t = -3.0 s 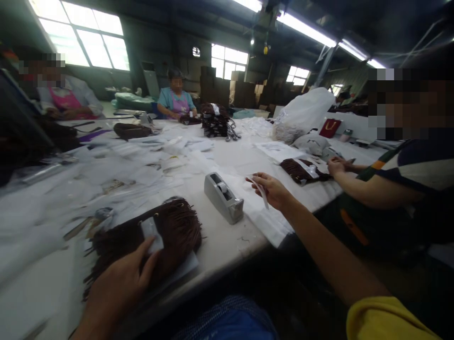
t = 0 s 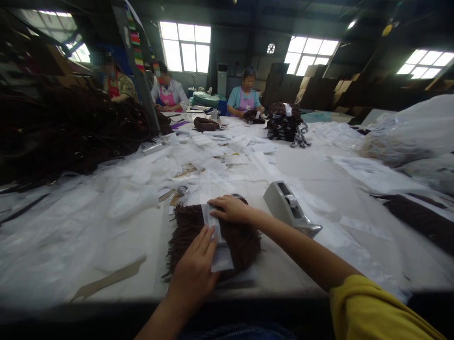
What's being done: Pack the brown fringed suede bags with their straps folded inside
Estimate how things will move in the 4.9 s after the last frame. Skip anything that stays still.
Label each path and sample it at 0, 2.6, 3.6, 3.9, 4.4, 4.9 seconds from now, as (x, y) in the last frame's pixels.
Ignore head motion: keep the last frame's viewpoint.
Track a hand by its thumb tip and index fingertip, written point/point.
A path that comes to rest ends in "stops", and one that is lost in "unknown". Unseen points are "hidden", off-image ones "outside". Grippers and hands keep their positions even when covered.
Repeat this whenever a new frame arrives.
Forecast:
brown fringed suede bag: (214, 238) (203, 219) (214, 225) stops
white tissue paper strip: (215, 231) (193, 207) (217, 222) (219, 223) (219, 228) (214, 225)
left hand: (220, 261)/(219, 238) (200, 248)/(195, 226) (213, 263)/(226, 236) (219, 269)/(228, 249) (216, 272)/(226, 259) (218, 268)/(225, 258)

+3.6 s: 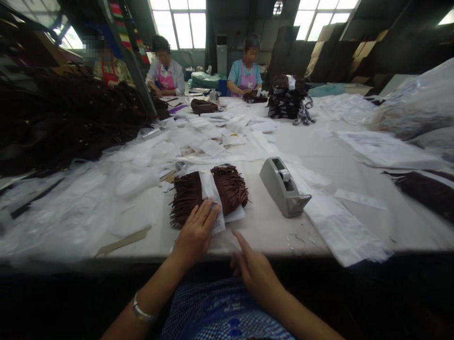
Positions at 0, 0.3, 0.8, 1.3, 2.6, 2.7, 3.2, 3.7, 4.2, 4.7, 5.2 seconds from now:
white tissue paper strip: (211, 195) (212, 195) (210, 198) (208, 197) (212, 212) (212, 211) (212, 212) (210, 208) (210, 202) (210, 200) (209, 196)
left hand: (207, 228)/(218, 206) (213, 232)/(219, 215) (209, 234)/(218, 223) (211, 231)/(218, 223) (211, 232)/(218, 220) (211, 232)/(217, 220) (211, 233)/(216, 221) (207, 237)/(217, 224) (212, 223)/(202, 205) (210, 217)/(206, 205) (213, 212)/(214, 204)
right hand: (231, 253)/(228, 240) (235, 279)/(225, 254) (228, 211)/(215, 202) (203, 200)/(192, 193) (234, 281)/(224, 276) (233, 285)/(223, 282) (237, 293)/(226, 288) (231, 227)/(215, 227) (212, 193)/(207, 195) (209, 191)/(215, 194) (207, 192)/(213, 194)

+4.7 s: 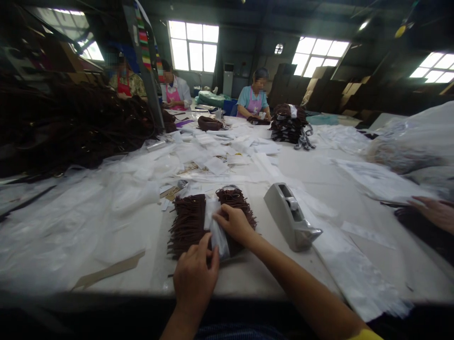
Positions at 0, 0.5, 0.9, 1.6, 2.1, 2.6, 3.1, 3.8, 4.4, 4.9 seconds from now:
white tissue paper strip: (215, 227) (213, 221) (212, 215) (212, 215) (212, 215) (212, 215) (212, 215) (212, 215) (216, 226) (217, 226)
piece of clear tape: hidden hidden hidden hidden (316, 235) (312, 244) (214, 199) (210, 194) hidden hidden
left hand: (214, 248)/(211, 233) (217, 242)/(219, 233) (214, 241)/(223, 225) (219, 243)/(226, 223) (219, 243)/(226, 223) (219, 244)/(226, 223) (214, 242)/(227, 223) (209, 245)/(227, 223) (208, 225)/(207, 212) (204, 269)/(209, 254)
right hand: (214, 216)/(219, 220) (211, 216)/(218, 218) (213, 208)/(217, 213) (312, 222)/(305, 224) (328, 242)/(320, 241) (323, 254)/(311, 252) (220, 212)/(224, 212) (208, 190)/(209, 187) (227, 219)/(223, 211) (242, 260)/(231, 246)

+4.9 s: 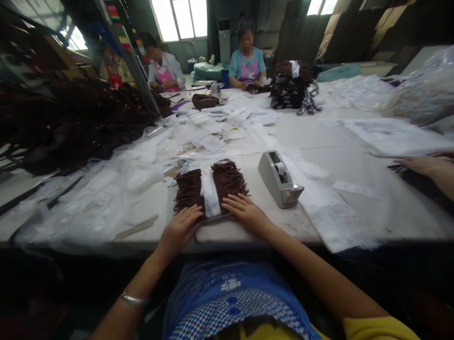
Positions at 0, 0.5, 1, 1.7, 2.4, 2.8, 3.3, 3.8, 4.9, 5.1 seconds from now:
brown fringed suede bag: (209, 191) (209, 197) stops
left hand: (200, 223)/(203, 213) (193, 229)/(197, 222) (216, 210)/(221, 196) (215, 211)/(221, 197) (196, 209)/(202, 193) (176, 191)/(186, 185) (163, 192)/(167, 194) (177, 188)/(179, 186) (170, 202)/(182, 199) (160, 201)/(170, 201)
right hand: (232, 216)/(221, 206) (232, 217)/(224, 214) (239, 178)/(234, 179) (244, 172)/(236, 172) (222, 192)/(213, 186) (221, 190)/(208, 187) (223, 193)/(211, 190) stops

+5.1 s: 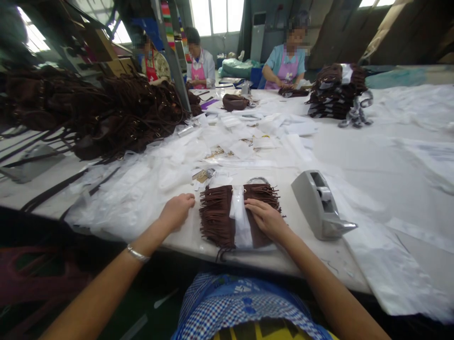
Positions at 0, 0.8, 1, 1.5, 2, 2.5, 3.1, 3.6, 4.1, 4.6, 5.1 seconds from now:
left hand: (189, 207)/(198, 208) (211, 219)/(220, 215) (205, 226)/(215, 226) (214, 237)/(225, 234) (187, 227)/(195, 227) (226, 250)/(226, 230) (192, 235)/(199, 231) (224, 247)/(229, 239) (219, 247)/(229, 240) (189, 238)/(201, 230) (191, 237)/(195, 222)
right hand: (253, 211)/(242, 208) (253, 212)/(242, 208) (253, 212)/(242, 208) (253, 212)/(242, 208) (253, 212)/(243, 208) (252, 212)/(242, 208) (252, 212)/(242, 208) (252, 212)/(242, 208) (253, 212)/(242, 208) (253, 213)/(242, 207) (281, 218)/(270, 210)

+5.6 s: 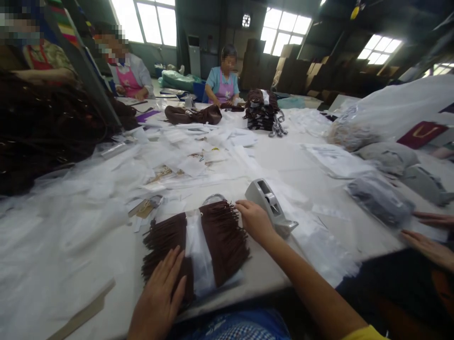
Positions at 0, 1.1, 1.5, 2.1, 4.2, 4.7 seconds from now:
brown fringed suede bag: (196, 251) (196, 251) (196, 251) (200, 253) (282, 164) hidden
left hand: (184, 280)/(183, 254) (183, 279)/(185, 253) (156, 289)/(156, 264) (188, 307)/(198, 300) (129, 192)/(134, 193) (97, 146)/(92, 140)
right hand: (240, 213)/(230, 212) (242, 231)/(229, 234) (239, 242)/(221, 244) (190, 221)/(195, 217) unknown

